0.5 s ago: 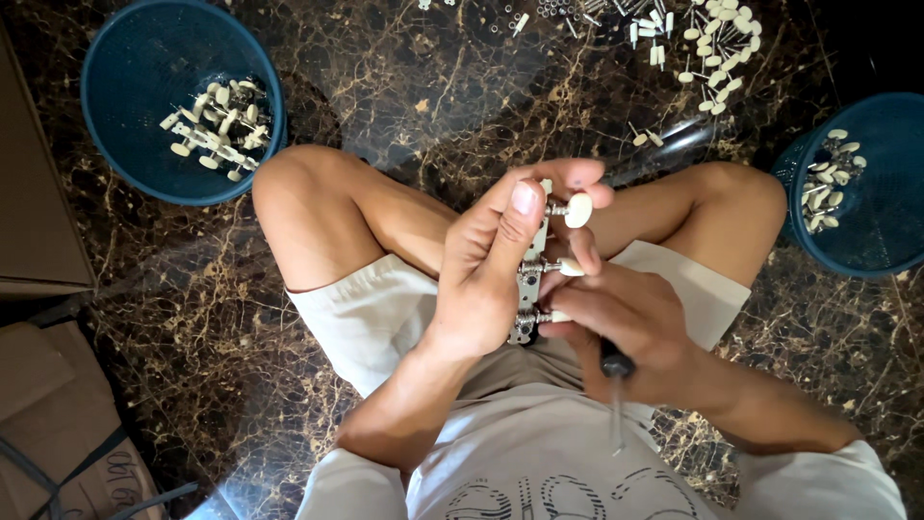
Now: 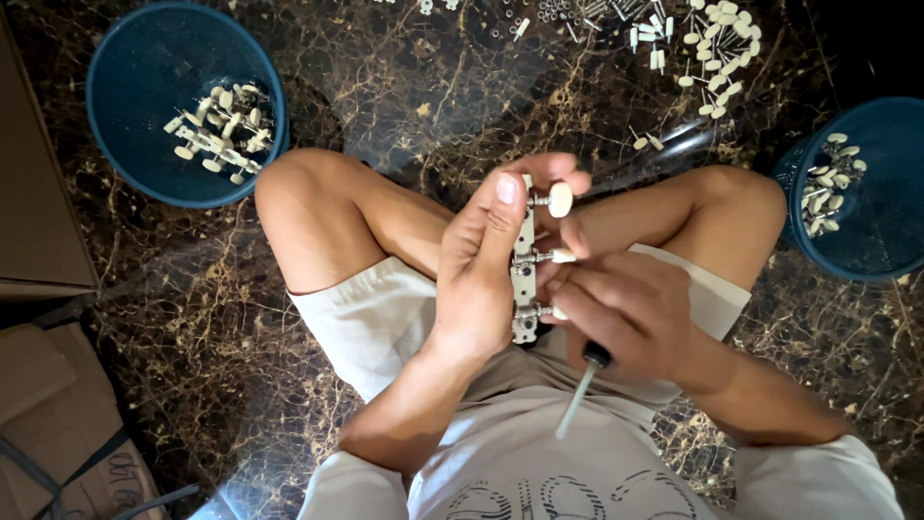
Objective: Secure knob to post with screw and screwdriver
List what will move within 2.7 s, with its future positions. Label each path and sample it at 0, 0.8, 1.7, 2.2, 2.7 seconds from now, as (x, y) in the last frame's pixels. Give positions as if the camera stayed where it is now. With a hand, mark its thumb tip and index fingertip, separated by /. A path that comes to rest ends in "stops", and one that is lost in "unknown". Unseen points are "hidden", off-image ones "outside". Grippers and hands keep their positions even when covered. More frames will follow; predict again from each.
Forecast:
guitar tuner assembly with three white knobs: (528, 260) (583, 267) (588, 269) (600, 278) (604, 277)
black-handled screwdriver: (592, 364) (734, 333) (726, 328) (736, 330) (739, 329)
left hand: (512, 182)/(568, 164) (504, 255)/(523, 230) (511, 261)/(517, 243) (524, 273)/(546, 259) (531, 270)/(549, 257)
right hand: (550, 302)/(552, 290) (663, 296)/(646, 257) (660, 279)/(631, 244) (648, 275)/(649, 239) (650, 285)/(656, 240)

